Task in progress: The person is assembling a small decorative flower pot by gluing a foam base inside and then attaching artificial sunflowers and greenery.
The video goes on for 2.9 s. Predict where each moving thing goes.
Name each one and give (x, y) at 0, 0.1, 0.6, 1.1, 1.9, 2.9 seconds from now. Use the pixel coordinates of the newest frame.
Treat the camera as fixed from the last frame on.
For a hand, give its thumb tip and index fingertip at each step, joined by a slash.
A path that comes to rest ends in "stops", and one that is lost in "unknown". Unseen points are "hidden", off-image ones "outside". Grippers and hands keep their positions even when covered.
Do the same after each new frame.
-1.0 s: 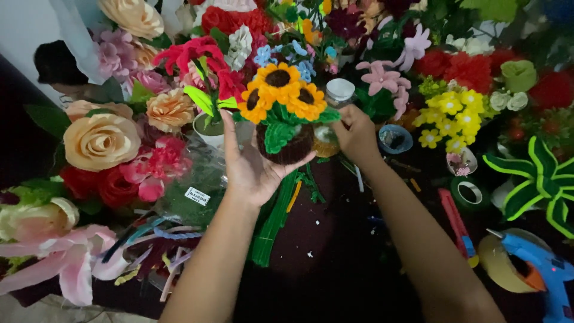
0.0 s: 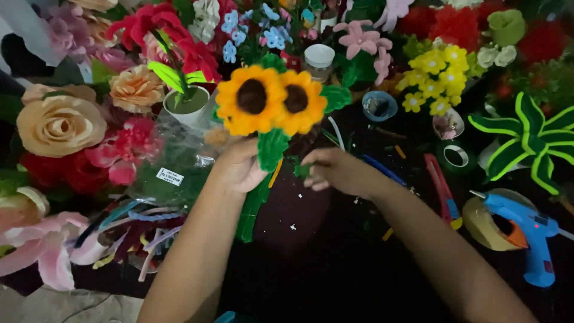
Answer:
small pot of pipe-cleaner sunflowers: (274, 117) (279, 112) (301, 138) (324, 172) (333, 177) (315, 160)
small green pipe-cleaner leaf piece: (301, 170) (302, 170) (351, 187) hidden hidden hidden
left hand: (271, 138)/(278, 133) (278, 141)/(282, 135) (316, 176)/(312, 159) (341, 196)/(311, 162) (332, 204)/(316, 160) (320, 181)/(327, 181)
right hand: (311, 168)/(301, 167) (320, 162)/(310, 160) (362, 186)/(346, 178) (384, 174)/(377, 165) (348, 211)/(345, 203) (345, 195)/(332, 184)

